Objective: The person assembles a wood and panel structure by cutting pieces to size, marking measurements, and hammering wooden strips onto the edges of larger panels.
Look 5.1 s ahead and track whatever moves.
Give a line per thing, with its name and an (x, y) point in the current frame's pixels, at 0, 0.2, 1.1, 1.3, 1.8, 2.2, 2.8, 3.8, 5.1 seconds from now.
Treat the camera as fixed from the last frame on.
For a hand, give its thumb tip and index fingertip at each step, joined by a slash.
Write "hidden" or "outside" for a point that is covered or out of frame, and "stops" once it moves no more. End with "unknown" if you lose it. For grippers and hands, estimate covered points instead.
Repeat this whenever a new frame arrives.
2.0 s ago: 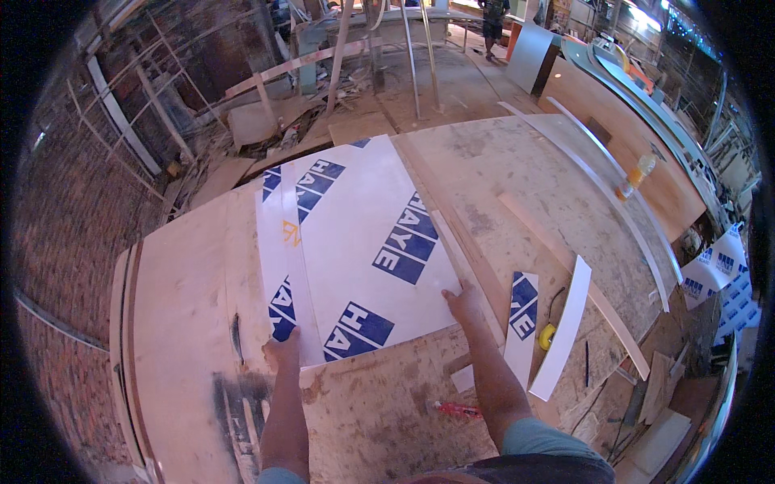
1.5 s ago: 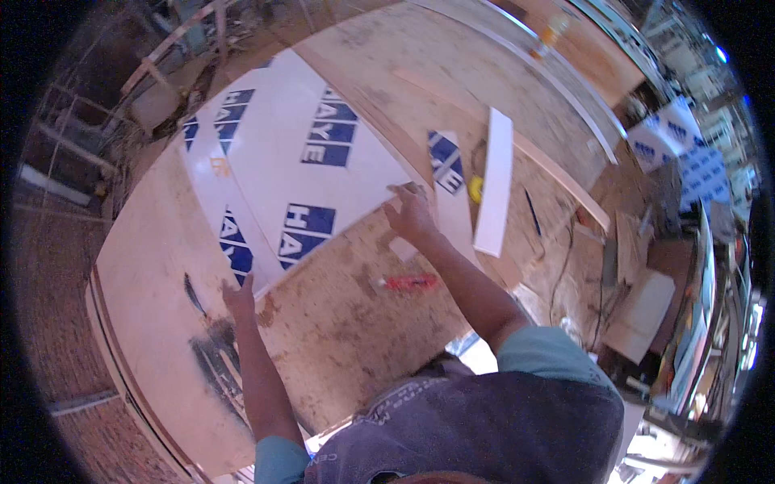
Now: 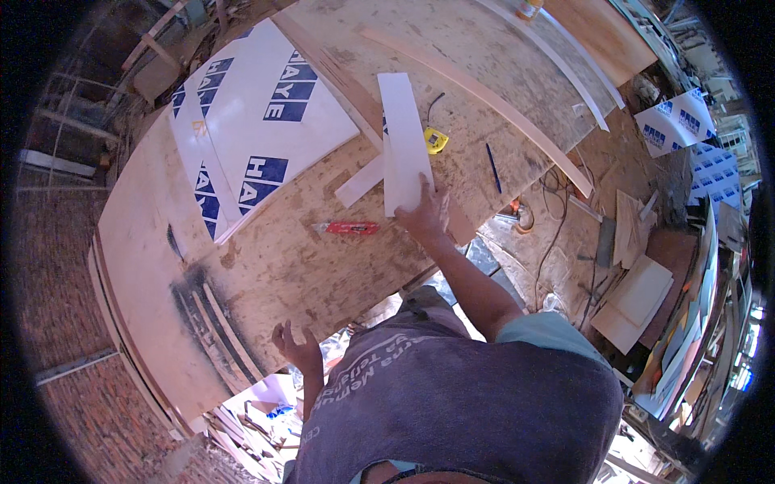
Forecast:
plain white panel strip: (403, 143) (398, 131) (278, 111) (278, 115) (265, 59) (244, 43) (280, 93) (255, 174) (255, 174)
short white strip with blue logo: (387, 151) (363, 144) (269, 122) (269, 127) (279, 123) (279, 123) (279, 123) (279, 123) hidden
left hand: (304, 330)/(287, 322) (304, 314)/(287, 306) (278, 329)/(261, 323) (274, 325)/(255, 316) (266, 319)/(242, 309) (268, 327)/(246, 318) (266, 320)/(243, 310) unknown
right hand: (402, 209)/(427, 173) (389, 197)/(419, 162) (284, 148)/(296, 116) (293, 154)/(302, 119) (275, 105)/(292, 76) (245, 71)/(259, 48) (295, 140)/(309, 113) (339, 200)/(345, 183) (253, 407)/(250, 403)

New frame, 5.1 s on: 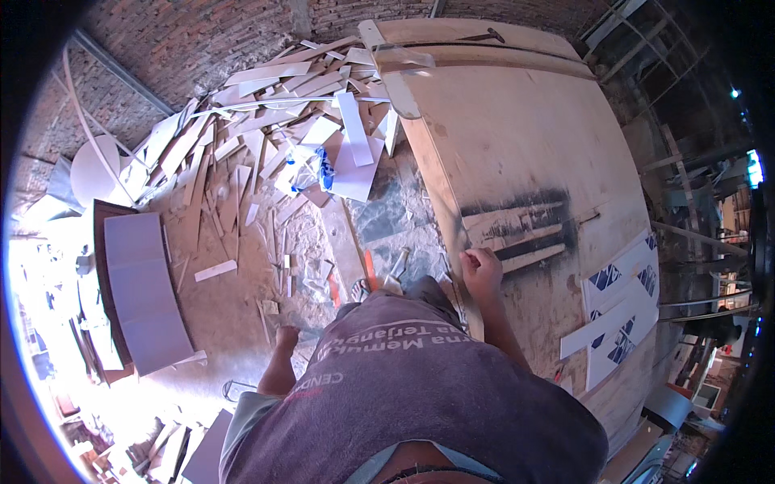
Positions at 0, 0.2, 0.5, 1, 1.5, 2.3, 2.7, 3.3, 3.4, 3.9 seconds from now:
wooden-handled hammer: (476, 38) (476, 38) (476, 38) (476, 38) (476, 38) (493, 36) (539, 84) (543, 241) (528, 256) (487, 200)
large wooden T-square: (472, 58) (472, 58) (472, 58) (472, 58) (472, 58) (455, 91) (462, 75) (500, 87) (497, 97) (474, 116)
clear plastic set square: (409, 64) (409, 64) (409, 64) (397, 61) (405, 44) hidden hidden hidden hidden hidden
left hand: (301, 335)/(299, 331) (303, 301)/(302, 301) (297, 262)/(295, 265) (298, 252)/(296, 256) (308, 174)/(302, 178) (385, 64)/(375, 77) (387, 46)/(385, 55) (415, 67)/(442, 56) (413, 91)/(440, 85) (382, 125)/(403, 106)
right hand: (466, 254)/(470, 254) (463, 204)/(467, 201) (445, 95)/(455, 85) (421, 62)/(425, 62) (402, 34)/(408, 31) (490, 43)/(490, 38) (523, 101)/(528, 89) (509, 242)/(524, 247) (495, 255)/(510, 262) (478, 201)/(482, 202)

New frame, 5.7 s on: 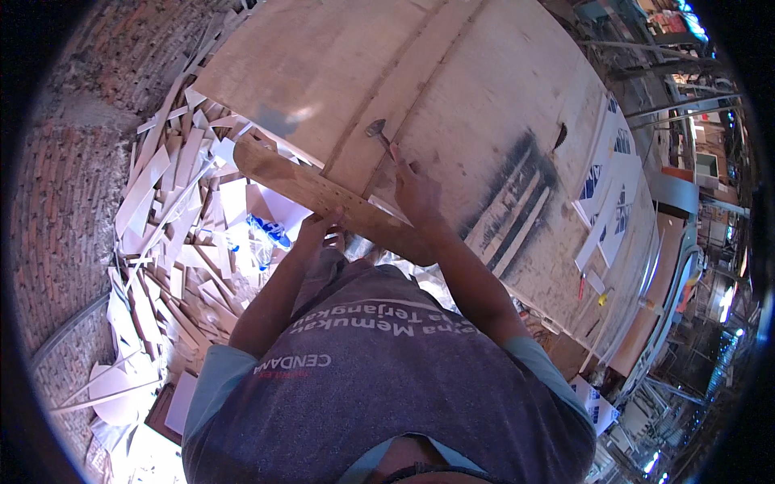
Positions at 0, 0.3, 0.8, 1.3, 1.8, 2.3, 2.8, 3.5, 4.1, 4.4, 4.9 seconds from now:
wooden-handled hammer: (390, 150) (391, 149) (391, 156) (436, 114) (401, 43) (395, 43) (474, 213) (530, 298) (541, 301) stops
large wooden T-square: (387, 103) (389, 100) (402, 92) (325, 84) (294, 138) (295, 138) (308, 47) (451, 62) (453, 123) (453, 158) (458, 159)
left hand: (338, 211)/(338, 213) (340, 211)/(340, 213) (340, 204)/(345, 202) (209, 218)/(220, 208) (200, 310)/(207, 302) (199, 311)/(208, 303) (165, 197)/(175, 186) (445, 175)/(483, 155) (431, 265)/(451, 252) (418, 287)/(436, 279) (428, 280)/(447, 260)
right hand: (399, 176)/(396, 149) (399, 174)/(398, 147) (399, 187)/(404, 160) (435, 140)/(446, 120) (404, 71)/(410, 47) (405, 72)/(407, 48) (467, 237)/(479, 226) (515, 311)/(525, 309) (503, 276)/(491, 268) (488, 308)/(481, 301) (436, 348)/(433, 350)

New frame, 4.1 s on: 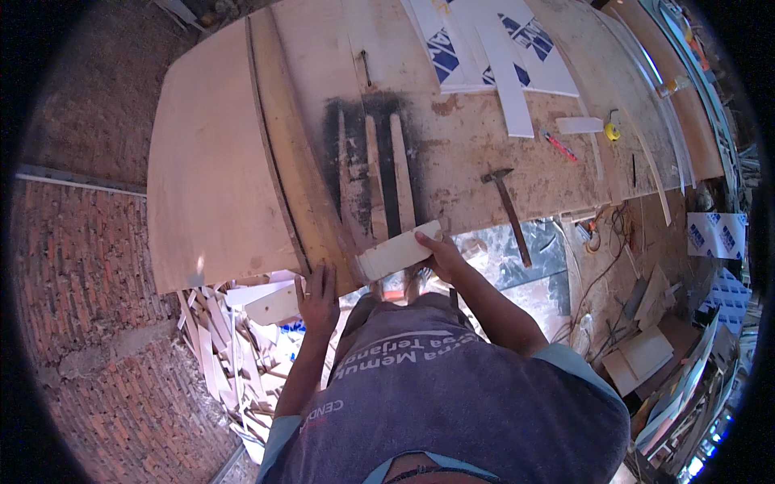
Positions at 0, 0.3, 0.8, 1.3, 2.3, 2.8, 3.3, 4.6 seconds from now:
large wooden T-square: (291, 163) (319, 182) (335, 178) (323, 147) stops
left hand: (330, 291)/(332, 269) (356, 310)/(361, 293) (362, 296)/(359, 268) (363, 293)/(358, 260) (434, 265)/(427, 245) (423, 238)/(417, 218) (417, 237)/(399, 218) (408, 356)/(380, 365)
right hand: (420, 236)/(417, 235) (448, 272)/(447, 268) (462, 335)/(464, 338) (440, 365)/(440, 366) unknown

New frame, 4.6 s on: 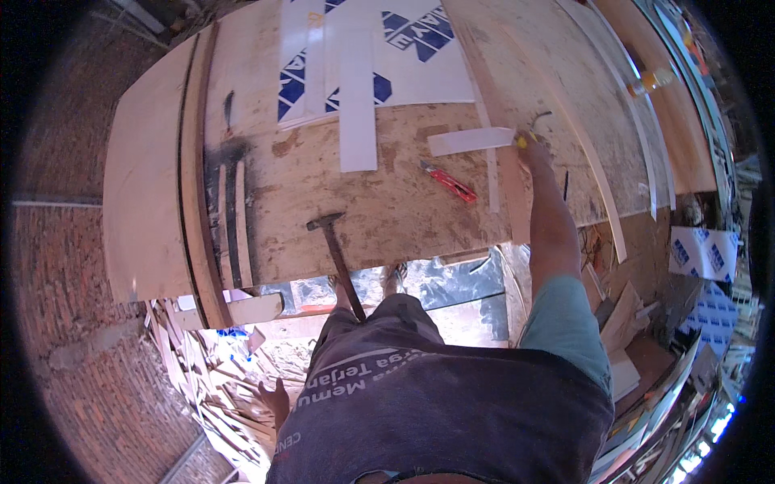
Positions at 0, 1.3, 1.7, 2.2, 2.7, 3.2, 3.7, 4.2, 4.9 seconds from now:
wooden-handled hammer: (340, 263) (340, 263) (340, 263) (340, 263) (340, 263) (340, 263) (364, 241) (201, 282) (175, 210)
large wooden T-square: (194, 188) (194, 188) (194, 188) (206, 214) (200, 216) (152, 244) (187, 224) (181, 233) (175, 219)
yellow tape measure: (524, 140) (233, 329) (321, 191) (343, 190) stops
left hand: (277, 379)/(257, 382) (219, 324)/(229, 321) (190, 344)/(204, 349) (187, 323)/(200, 326) (205, 320)/(214, 321) (162, 356)/(153, 324) (165, 322)/(170, 315) (192, 315)/(200, 313) (193, 315)/(201, 314)
right hand: (517, 149)/(521, 131) (236, 337)/(230, 313) (314, 198)/(325, 173) (297, 291)/(309, 296) (270, 295)/(278, 302) (185, 319)/(187, 302) (361, 266)/(379, 256) (219, 286)/(223, 273) (187, 217)/(197, 207)

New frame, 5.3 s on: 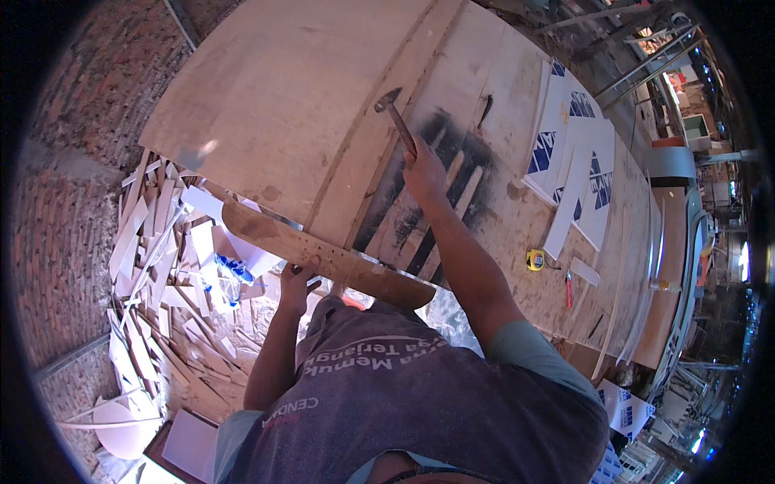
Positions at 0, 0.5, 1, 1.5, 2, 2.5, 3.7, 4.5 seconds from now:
wooden-handled hammer: (401, 125) (389, 127) (403, 156) (429, 132) (365, 98) (377, 89) (352, 112) (452, 285)
large wooden T-square: (366, 143) (362, 146) (377, 129) (298, 169) (287, 214) (290, 205) (293, 187) (312, 103)
left hand: (314, 259)/(310, 257) (315, 259)/(310, 257) (303, 250)/(312, 242) (203, 333)/(211, 324) (218, 390)/(228, 385) (218, 392)/(228, 386) (203, 373)/(212, 367) (194, 221)/(206, 220)
right hand: (407, 154)/(412, 138) (405, 153)/(407, 130) (403, 183)/(410, 161) (424, 159)/(435, 143) (374, 132)/(377, 107) (378, 113)/(383, 91) (366, 132)/(368, 119) (442, 311)/(453, 300)

